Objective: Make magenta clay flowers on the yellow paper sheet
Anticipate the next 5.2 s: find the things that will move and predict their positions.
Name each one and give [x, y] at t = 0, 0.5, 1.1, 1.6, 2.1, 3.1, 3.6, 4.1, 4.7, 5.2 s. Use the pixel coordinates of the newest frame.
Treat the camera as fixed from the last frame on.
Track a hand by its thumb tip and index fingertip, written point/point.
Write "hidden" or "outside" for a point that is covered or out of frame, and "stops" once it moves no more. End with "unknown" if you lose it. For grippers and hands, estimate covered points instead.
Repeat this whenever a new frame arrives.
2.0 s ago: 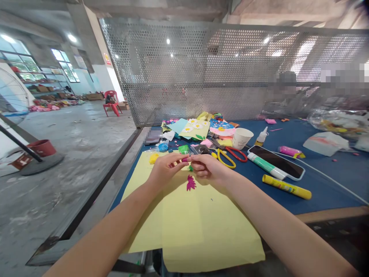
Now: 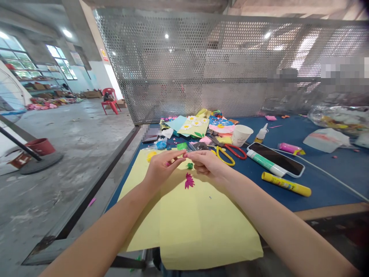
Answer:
right hand: [185, 155]/[187, 161] [184, 156]/[184, 161] [185, 155]/[188, 163] [188, 152]/[188, 159] [188, 153]/[192, 160] [187, 154]/[189, 159] [183, 157]/[184, 162] [183, 156]/[184, 163] [180, 161]/[181, 167] [186, 161]/[189, 169]

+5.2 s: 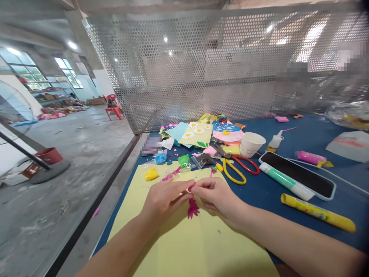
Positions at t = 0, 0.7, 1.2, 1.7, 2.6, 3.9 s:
right hand: [189, 188]/[193, 196] [194, 189]/[199, 198] [192, 190]/[192, 195] [191, 189]/[196, 193] [191, 188]/[198, 193] [197, 182]/[212, 199]

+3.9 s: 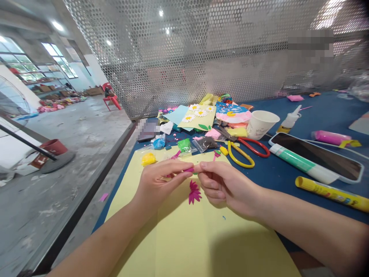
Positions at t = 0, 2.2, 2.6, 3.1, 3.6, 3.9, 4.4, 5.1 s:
small magenta clay petal piece: [190, 170] [181, 165] [182, 166] [187, 171] [188, 172] [190, 170] stops
left hand: [190, 173]/[194, 170] [186, 167]/[187, 166] [186, 168]/[188, 165] [191, 173]/[195, 170] [192, 174]/[195, 172] [191, 172]/[196, 169] stops

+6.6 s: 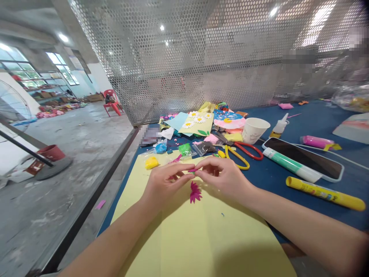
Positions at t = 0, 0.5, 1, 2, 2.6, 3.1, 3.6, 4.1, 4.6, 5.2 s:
magenta clay flower: [195, 193] [195, 193] [195, 193] [195, 193] [195, 193] [195, 193] [195, 193] [195, 194] [193, 187] [197, 185]
small magenta clay petal piece: [193, 170] [193, 170] [194, 169] [194, 172] [194, 172] [196, 170] [194, 177] [196, 170] [199, 164] [203, 156]
left hand: [194, 175]/[195, 169] [191, 172]/[194, 170] [190, 173]/[193, 170] [193, 176]/[195, 174] [193, 176]/[194, 173] [185, 169]/[191, 165] [183, 174]/[192, 175] [190, 182]/[196, 184] [186, 176]/[191, 178] [192, 178]/[195, 179]
right hand: [195, 172]/[192, 173] [195, 171]/[193, 172] [197, 171]/[194, 172] [197, 174]/[193, 172] [198, 173]/[194, 173] [199, 170]/[196, 172] [198, 176]/[194, 179] [200, 169]/[197, 171] [201, 163]/[199, 166] [204, 157]/[203, 158]

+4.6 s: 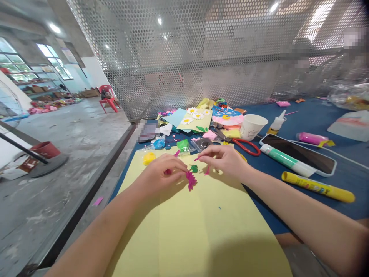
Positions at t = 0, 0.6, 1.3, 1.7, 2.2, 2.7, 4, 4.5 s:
magenta clay flower: [191, 181] [195, 179] [186, 183] [187, 184] [187, 185] [188, 187] stops
small magenta clay petal piece: [197, 159] [201, 151] [198, 156] [199, 155] [196, 161] [197, 167] [194, 187] [195, 184]
left hand: [184, 171]/[189, 173] [190, 173]/[193, 175] [180, 188]/[185, 176] [190, 187]/[191, 178] [191, 188]/[193, 187] [183, 184]/[194, 191] [190, 189]/[187, 190] [192, 190]/[193, 194]
right hand: [199, 159]/[197, 161] [203, 152]/[201, 153] [200, 157]/[198, 159] [201, 155]/[198, 158] [199, 160]/[198, 163] [199, 167]/[197, 169] [198, 188]/[197, 191] [199, 186]/[197, 189]

